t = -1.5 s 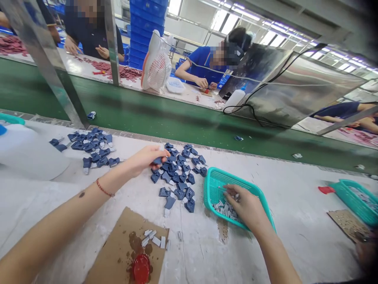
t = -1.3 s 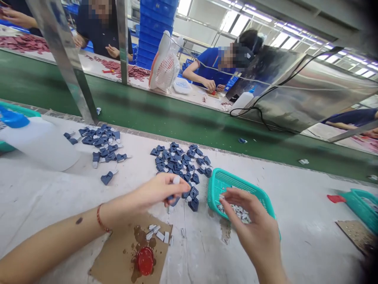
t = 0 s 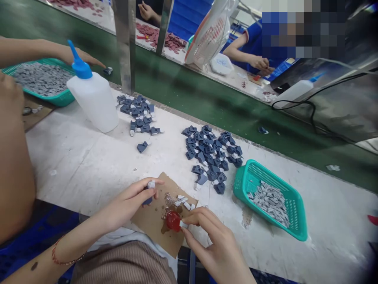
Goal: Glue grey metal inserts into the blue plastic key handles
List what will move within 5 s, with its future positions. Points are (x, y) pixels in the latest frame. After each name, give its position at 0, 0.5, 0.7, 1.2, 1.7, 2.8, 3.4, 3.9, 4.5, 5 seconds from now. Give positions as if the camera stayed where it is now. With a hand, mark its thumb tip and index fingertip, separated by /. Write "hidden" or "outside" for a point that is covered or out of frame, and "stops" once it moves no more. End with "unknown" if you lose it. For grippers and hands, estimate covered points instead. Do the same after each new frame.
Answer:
blue plastic key handle: (148, 195) (143, 200) (146, 197) (163, 203) (185, 210) (183, 209) (183, 195) (219, 161) (212, 94) (167, 87)
blue plastic key handle: (263, 130) (263, 130) (263, 130) (263, 130) (263, 130) (263, 130) (263, 130) (263, 130) (263, 130) (232, 86)
small grey metal insert: (182, 224) (177, 222) (177, 221) (186, 215) (193, 209) (187, 209) hidden hidden hidden hidden
left hand: (158, 187)/(165, 186) (154, 191)/(159, 188) (152, 189)/(158, 189) (165, 205)/(165, 200) (185, 212)/(184, 205) (183, 210)/(184, 203) (191, 195)/(186, 191) (211, 162)/(200, 159) (182, 97)/(177, 97) (198, 104)/(198, 97)
right hand: (189, 224)/(184, 227) (183, 221)/(180, 228) (183, 221)/(179, 227) (189, 217)/(190, 222) (195, 211)/(196, 212) (189, 209)/(187, 208) (200, 225)/(203, 187) (240, 202)/(238, 172) (261, 192)/(253, 190) (260, 196)/(253, 196)

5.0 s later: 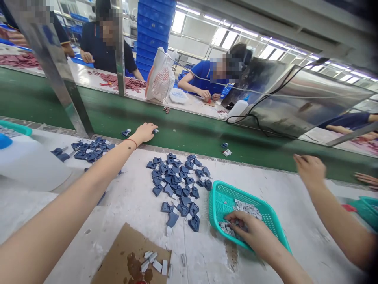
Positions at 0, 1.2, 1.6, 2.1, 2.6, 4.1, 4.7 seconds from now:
blue plastic key handle: (155, 131) (134, 218) (119, 246) (111, 260) (101, 274) outside outside
small grey metal insert: hidden (206, 261) (202, 257) (201, 260) outside outside outside
left hand: (157, 134)/(157, 129) (146, 201)/(147, 199) (127, 235)/(134, 228) (117, 252)/(128, 243) (107, 266)/(113, 258) outside outside
right hand: (229, 221)/(224, 222) (209, 270)/(210, 259) (203, 264)/(204, 259) (203, 264)/(204, 259) outside outside outside

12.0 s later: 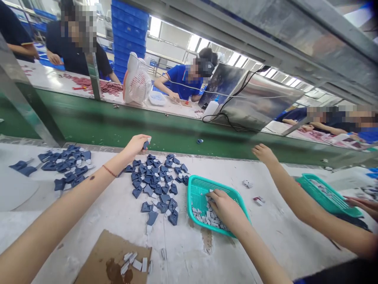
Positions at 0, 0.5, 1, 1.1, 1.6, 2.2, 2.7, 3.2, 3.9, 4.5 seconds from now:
blue plastic key handle: (146, 144) (123, 211) (103, 238) (98, 242) (85, 255) (81, 264) (81, 282) (82, 283) outside outside
small grey metal insert: hidden hidden (175, 250) (173, 243) (171, 237) (153, 254) outside outside outside outside
left hand: (153, 138)/(152, 139) (130, 212)/(134, 197) (111, 240)/(114, 227) (106, 243)/(110, 230) (83, 243)/(97, 234) (81, 258)/(90, 250) (81, 277)/(84, 269) (81, 281)/(83, 274) outside/(83, 279) outside/(80, 281)
right hand: (206, 198)/(205, 197) (206, 195)/(207, 198) (176, 250)/(172, 243) (174, 245)/(170, 234) (172, 243)/(174, 234) (154, 258)/(154, 255) outside outside outside outside

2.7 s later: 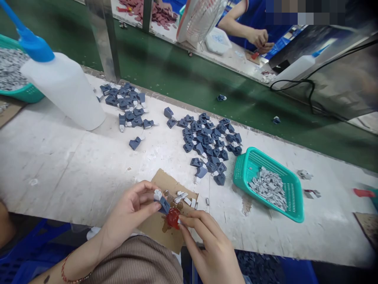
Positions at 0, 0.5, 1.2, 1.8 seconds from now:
blue plastic key handle: (162, 203) (164, 204) (177, 211) (174, 209)
small grey metal insert: (180, 222) (177, 220) (187, 215) (181, 213)
left hand: (163, 200)/(161, 195) (164, 203)/(163, 198) (175, 211)/(173, 203) (174, 211)/(173, 203)
right hand: (185, 225)/(179, 223) (182, 223)/(177, 225) (191, 217)/(187, 217) (184, 215)/(179, 215)

